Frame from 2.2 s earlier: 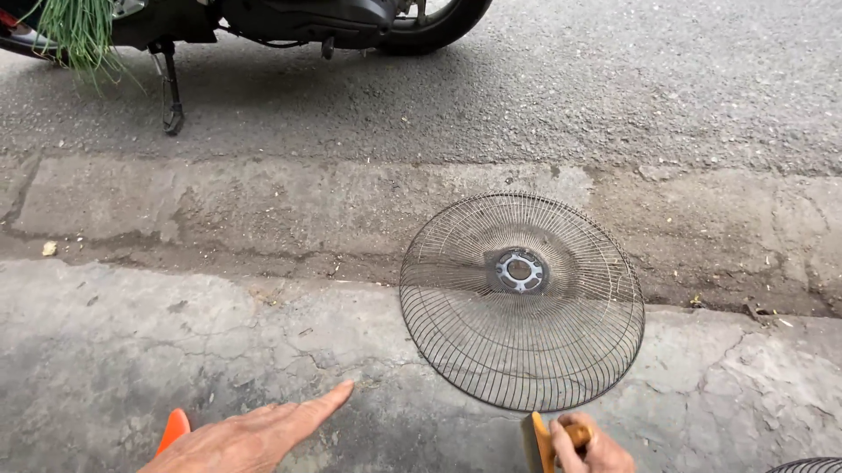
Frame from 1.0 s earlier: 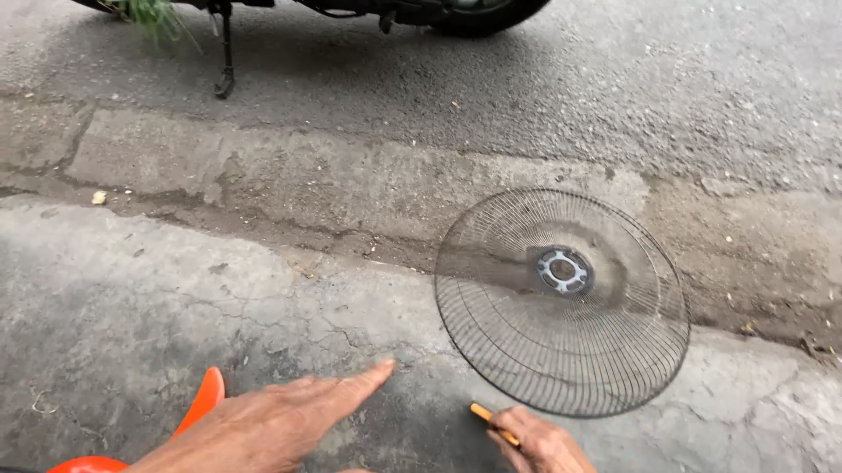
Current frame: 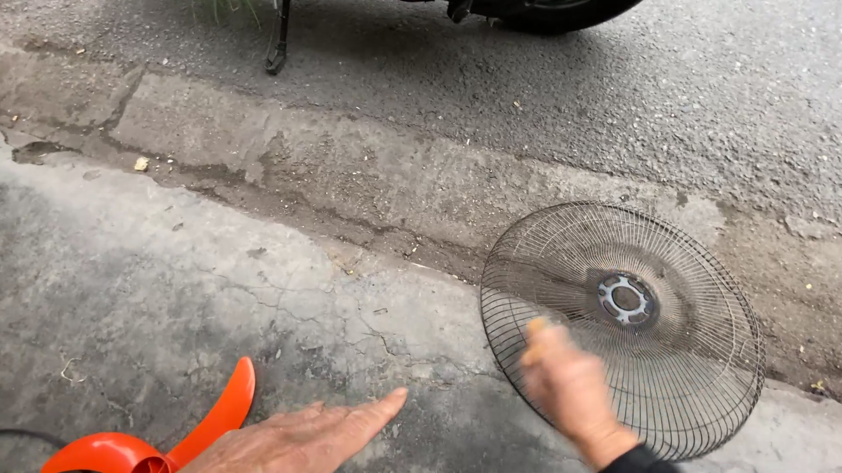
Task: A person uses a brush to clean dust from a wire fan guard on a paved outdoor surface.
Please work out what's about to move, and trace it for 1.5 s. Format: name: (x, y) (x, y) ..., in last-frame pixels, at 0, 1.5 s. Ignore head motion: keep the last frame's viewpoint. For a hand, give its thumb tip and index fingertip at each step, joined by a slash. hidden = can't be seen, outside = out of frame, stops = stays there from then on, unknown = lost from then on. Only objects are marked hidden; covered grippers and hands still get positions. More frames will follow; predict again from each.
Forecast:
orange-handled brush: (534, 342) (724, 393)
left hand: outside/(399, 399) outside/(424, 410)
right hand: (537, 357)/(531, 337) (717, 413)/(708, 395)

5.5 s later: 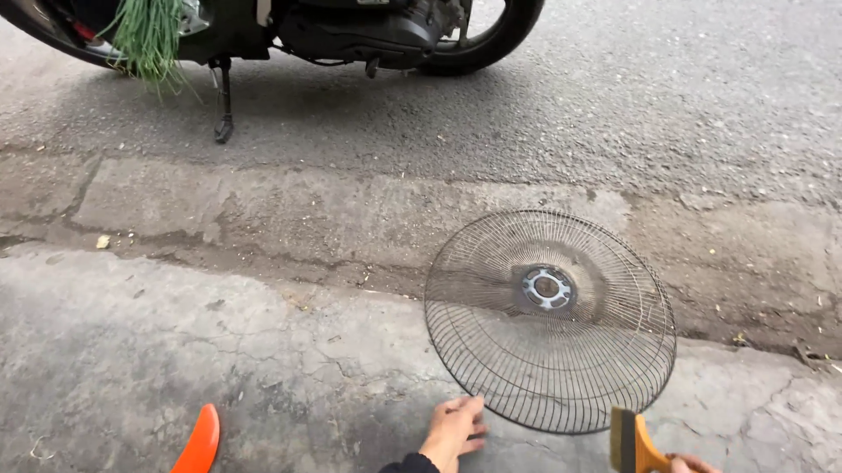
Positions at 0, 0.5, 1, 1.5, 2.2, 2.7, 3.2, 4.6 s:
round wire fan guard: (549, 315) (549, 305) (593, 232) (582, 209) (581, 214) (589, 221) (592, 237) (549, 342)
orange-handled brush: hidden hidden hidden (429, 337) (550, 339) (615, 369) (625, 454) (584, 470)
left hand: (478, 405)/(476, 413) (481, 382)/(491, 391) (520, 222)/(533, 228) (499, 190)/(509, 194) (500, 195)/(505, 199) (501, 216)/(510, 218) (498, 245)/(507, 249) (478, 422)/(483, 435)

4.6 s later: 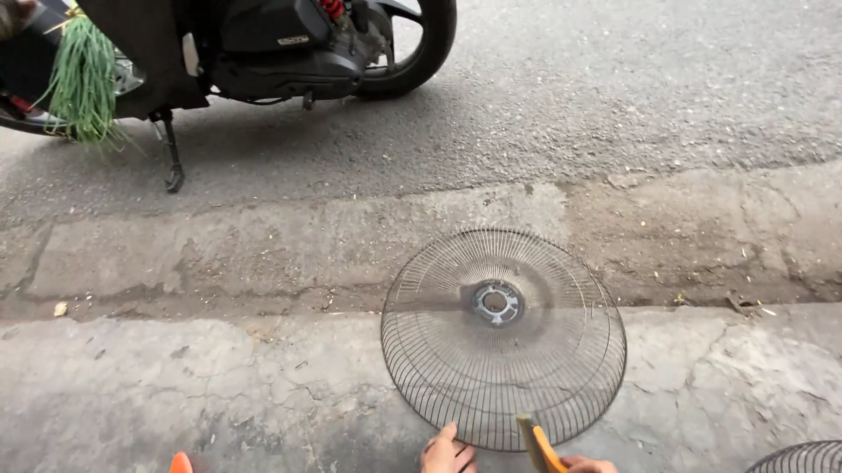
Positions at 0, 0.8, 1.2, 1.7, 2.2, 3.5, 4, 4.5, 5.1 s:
round wire fan guard: (501, 332) (508, 337) (509, 340) (503, 336) (495, 352) (507, 327) stops
orange-handled brush: (541, 447) (514, 323) (510, 336) (560, 315) (500, 341) (496, 328) (519, 305) (429, 250) (451, 267)
left hand: (448, 422)/(455, 435) (484, 391)/(413, 386) (486, 408)/(416, 383) (463, 404)/(415, 350) (401, 395)/(383, 339) (447, 402)/(396, 362) (454, 405)/(404, 367) (419, 407)/(415, 376) (429, 393)/(419, 376)
right hand: (581, 444)/(583, 433) (522, 326)/(531, 327) (520, 319)/(519, 322) (568, 318)/(564, 313) (509, 347)/(509, 346) (502, 321)/(503, 325) (517, 283)/(521, 288) (433, 245)/(433, 250) (455, 268)/(447, 267)

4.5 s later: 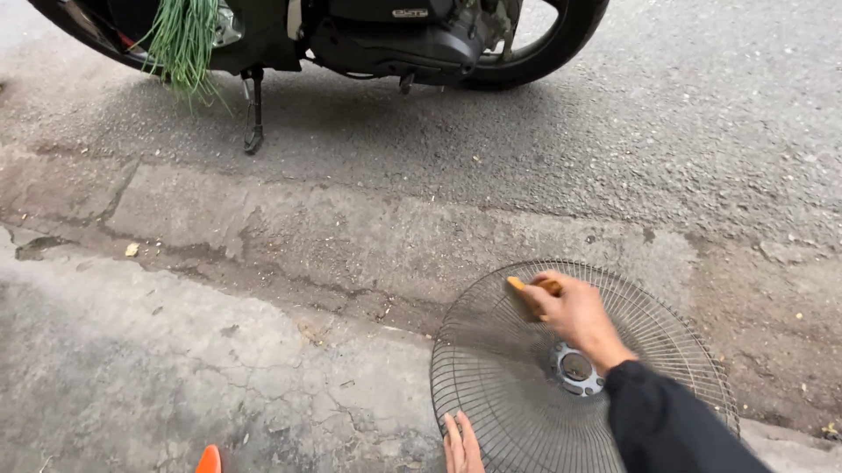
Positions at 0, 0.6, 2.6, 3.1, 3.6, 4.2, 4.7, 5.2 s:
orange-handled brush: (528, 294) (548, 319) (560, 238) (421, 338) (623, 310) (543, 350) (684, 455) outside
left hand: (464, 450)/(466, 414) (477, 437)/(469, 414) unknown
right hand: (535, 291)/(531, 295) (554, 323)/(542, 317) (564, 218)/(567, 223) (416, 330)/(414, 339) (628, 335)/(618, 320) (547, 360)/(544, 350) (684, 459)/(687, 450) outside

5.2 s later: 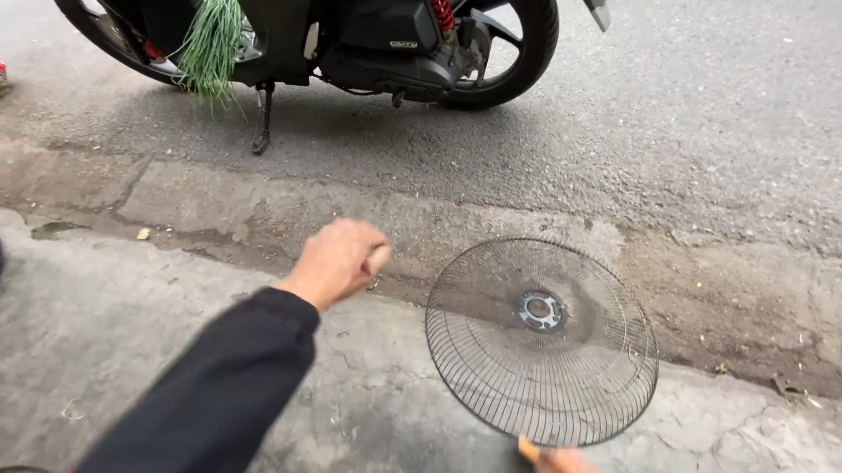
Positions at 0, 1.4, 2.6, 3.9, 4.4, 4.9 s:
orange-handled brush: (530, 452) (501, 424) (510, 440) (518, 469) (541, 415) (532, 429)
left hand: (369, 258)/(383, 239) (398, 410)/(408, 365) (373, 422)/(388, 358) (353, 408)/(365, 352) (355, 418)/(369, 358) (357, 417)/(370, 359)
right hand: (543, 441)/(550, 431) (497, 434)/(501, 441) (506, 455)/(503, 467) (534, 472)/(531, 472) (542, 417)/(546, 425) (530, 409)/(542, 420)

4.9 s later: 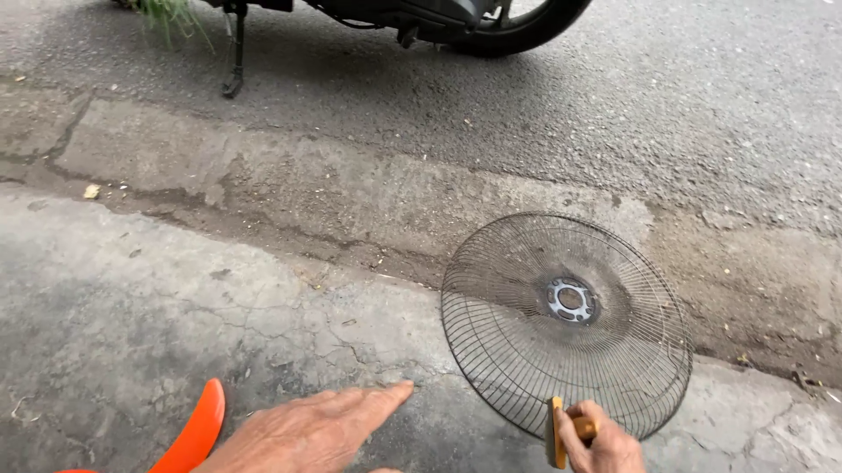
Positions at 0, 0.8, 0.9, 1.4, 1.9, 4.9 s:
orange-handled brush: (562, 432) (551, 317) (506, 357) (494, 315) (436, 366) hidden
left hand: outside/(405, 382) (360, 471)/(397, 383) (360, 462)/(396, 377) (367, 453)/(387, 376) (344, 433)/(361, 376) (465, 261)/(457, 276)
right hand: (561, 411)/(572, 423) (554, 306)/(558, 319) (505, 346)/(512, 360) (489, 320)/(495, 330) (437, 395)/(428, 379) unknown

